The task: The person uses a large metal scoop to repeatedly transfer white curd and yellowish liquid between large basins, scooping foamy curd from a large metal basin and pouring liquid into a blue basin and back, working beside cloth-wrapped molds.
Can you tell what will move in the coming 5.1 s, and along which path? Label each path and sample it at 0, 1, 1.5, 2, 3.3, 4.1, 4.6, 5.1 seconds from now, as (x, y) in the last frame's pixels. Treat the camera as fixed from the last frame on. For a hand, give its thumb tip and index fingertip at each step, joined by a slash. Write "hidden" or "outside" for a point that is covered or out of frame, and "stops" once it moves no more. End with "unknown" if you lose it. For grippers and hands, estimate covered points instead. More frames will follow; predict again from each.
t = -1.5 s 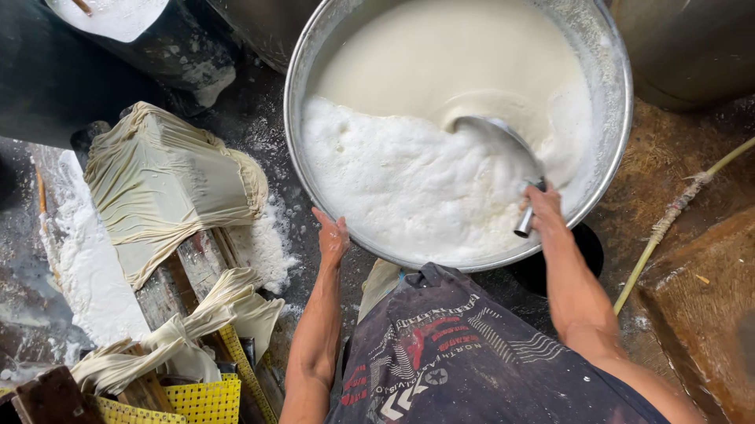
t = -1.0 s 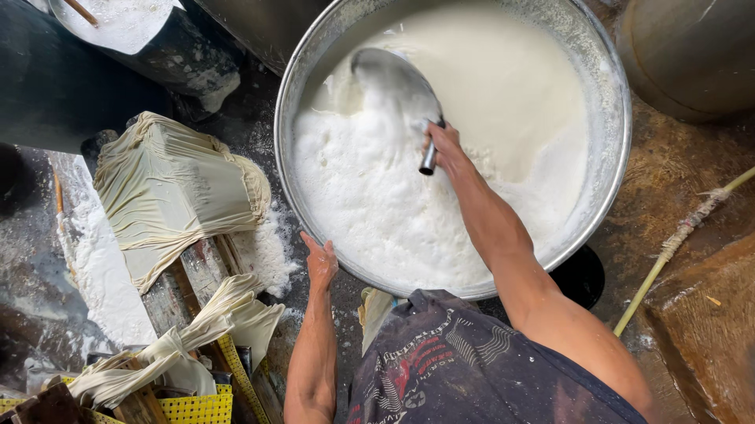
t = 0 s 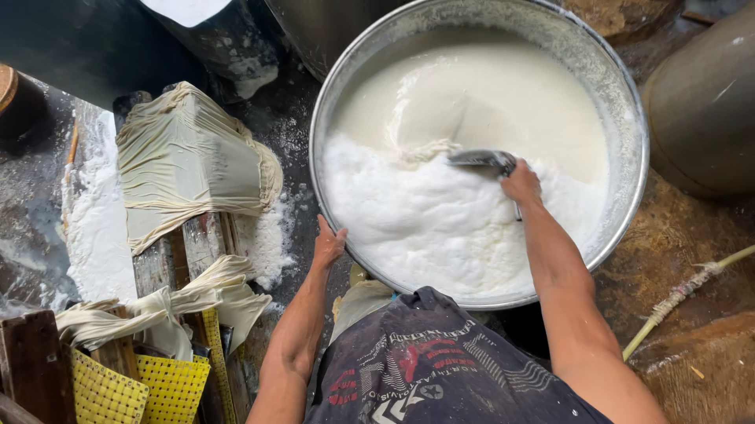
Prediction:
large metal scoop: (484, 163) (447, 247) outside outside outside outside outside outside
left hand: (346, 227)/(317, 211) (372, 276)/(376, 256) outside outside (417, 276)/(427, 257) (487, 276)/(495, 270) outside (477, 412)/(484, 403)
right hand: (499, 177)/(514, 161) (454, 309)/(483, 287) outside outside outside outside outside outside

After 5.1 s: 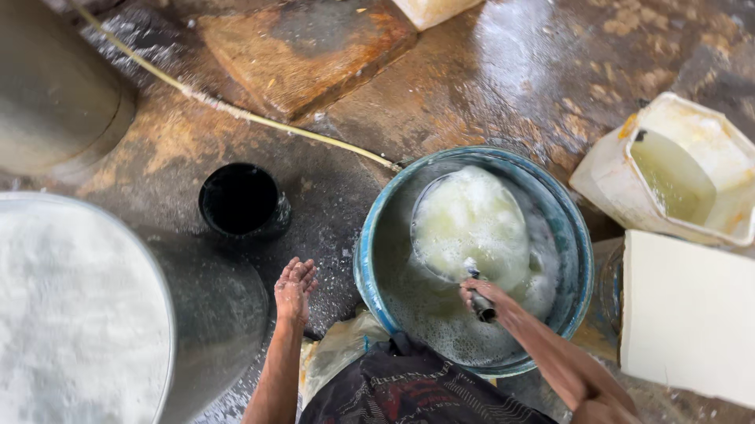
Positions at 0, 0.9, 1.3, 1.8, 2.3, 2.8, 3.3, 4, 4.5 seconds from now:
large metal scoop: (470, 231) (258, 247) (183, 220) (468, 183) (487, 233) (453, 199) (288, 210) (59, 179) outside
left hand: (298, 266)/(298, 258) (174, 365)/(176, 356) (182, 340)/(184, 333) (319, 258)/(319, 248) (345, 259)/(343, 253) (267, 279)/(268, 273) (161, 358)/(162, 353) outside (165, 423)/outside
right hand: (459, 277)/(458, 283) (324, 266)/(324, 271) (253, 252)/(255, 245) (463, 232)/(468, 231) (462, 272)/(461, 276) (462, 251)/(463, 259) (340, 246)/(345, 254) (147, 197)/(147, 184) (7, 258)/(16, 254)

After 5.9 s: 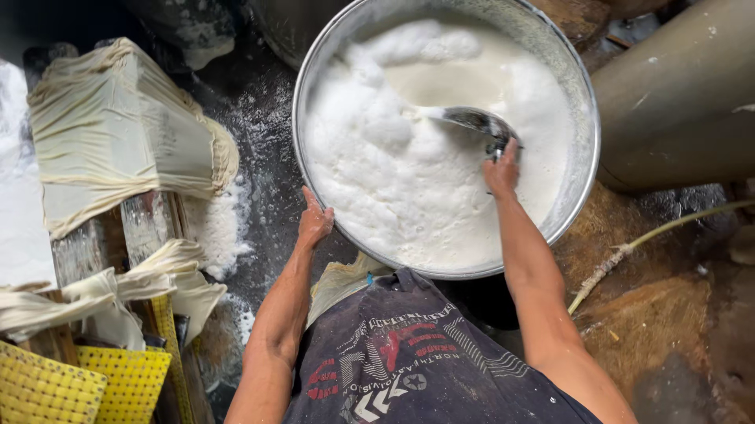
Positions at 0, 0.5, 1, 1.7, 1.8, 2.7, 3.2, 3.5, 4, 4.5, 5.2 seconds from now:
large metal scoop: (477, 125) (525, 183) (462, 100) (395, 101) (406, 109) (514, 194) (465, 100) (412, 60) (420, 107) (496, 158) (470, 139)
left hand: (333, 205)/(297, 180) (334, 209)/(299, 184) (322, 216)/(290, 191) (321, 218)/(287, 190) (322, 217)/(287, 193) (331, 213)/(295, 187) (321, 219)/(290, 192) (318, 221)/(285, 195) (318, 218)/(287, 195) (327, 209)/(292, 184) (323, 215)/(290, 188)
right hand: (486, 150)/(517, 122) (516, 225)/(527, 219) (459, 137)/(457, 143) (404, 126)/(423, 90) (418, 136)/(436, 101) (506, 240)/(517, 230) (461, 136)/(461, 142) (428, 85)/(435, 80) (433, 132)/(451, 100) (504, 189)/(521, 173) (467, 177)/(469, 182)

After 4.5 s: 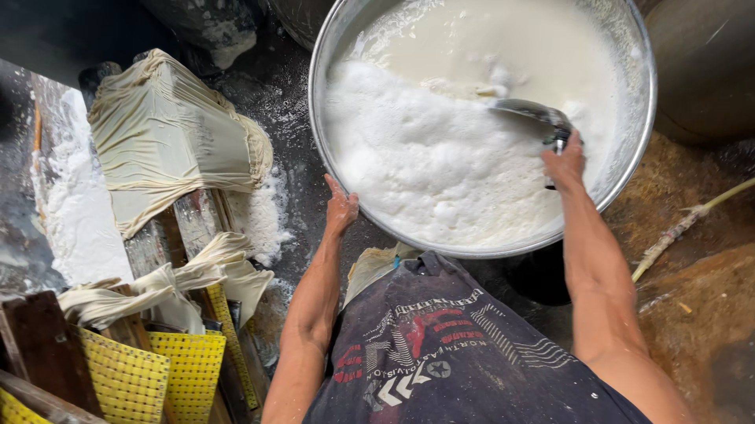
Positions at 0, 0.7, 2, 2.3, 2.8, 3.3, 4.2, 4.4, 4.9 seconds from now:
large metal scoop: (533, 117) (501, 99) (501, 95) (544, 125) (512, 118) (427, 19) (504, 105) (539, 129) (511, 119)
left hand: (356, 190)/(319, 168) (352, 196)/(318, 173) (353, 193)/(316, 170) (355, 192)/(318, 171) (352, 198)/(317, 177) (345, 205)/(310, 182) (370, 200)/(358, 177) (375, 202)/(370, 184) (367, 207)/(373, 186)
right hand: (544, 151)/(563, 130) (501, 142)/(503, 147) (510, 121)/(530, 89) (558, 164)/(578, 141) (518, 160)/(525, 154) (449, 53)/(454, 45) (526, 137)/(544, 106) (552, 169)/(566, 152) (513, 164)/(513, 168)

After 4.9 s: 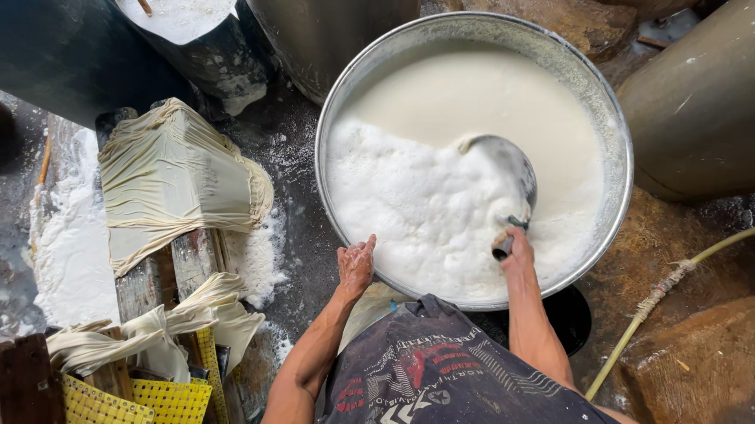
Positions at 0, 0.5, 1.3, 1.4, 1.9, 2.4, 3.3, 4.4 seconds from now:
large metal scoop: (503, 179) (443, 96) (461, 149) (481, 161) (542, 206) (504, 141) (435, 122) (520, 179)
left hand: (365, 256)/(372, 235) (362, 263)/(365, 244) (381, 260)/(370, 243) (384, 260)/(373, 243) (394, 268)/(382, 247) (394, 272)/(376, 248) (388, 264)/(368, 239) (396, 278)/(383, 250)
right hand: (506, 220)/(506, 223) (455, 136)/(460, 131) (485, 181)/(504, 155) (502, 194)/(518, 170) (542, 256)/(552, 248) (497, 184)/(497, 189) (453, 149)/(475, 121) (516, 223)/(515, 225)

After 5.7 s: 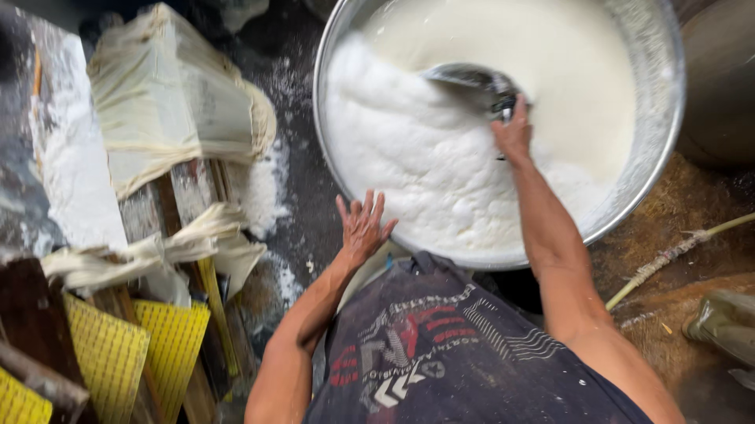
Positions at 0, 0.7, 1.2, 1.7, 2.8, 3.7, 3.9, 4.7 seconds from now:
large metal scoop: (477, 82) (564, 156) (525, 102) (467, 109) (558, 162) (439, 14) (428, 45) (522, 153)
left hand: (394, 222)/(380, 195) (402, 225)/(389, 197) (397, 226)/(379, 201) (398, 222)/(375, 201) (405, 229)/(387, 203) (391, 223)/(373, 203) (391, 220)/(372, 200) (402, 213)/(397, 187)
right hand: (491, 113)/(523, 77) (551, 215)/(552, 215) (509, 122)/(508, 125) (462, 82)/(467, 72) (549, 218)/(548, 220) (462, 56)/(475, 41) (451, 73)/(469, 47) (523, 195)/(566, 174)

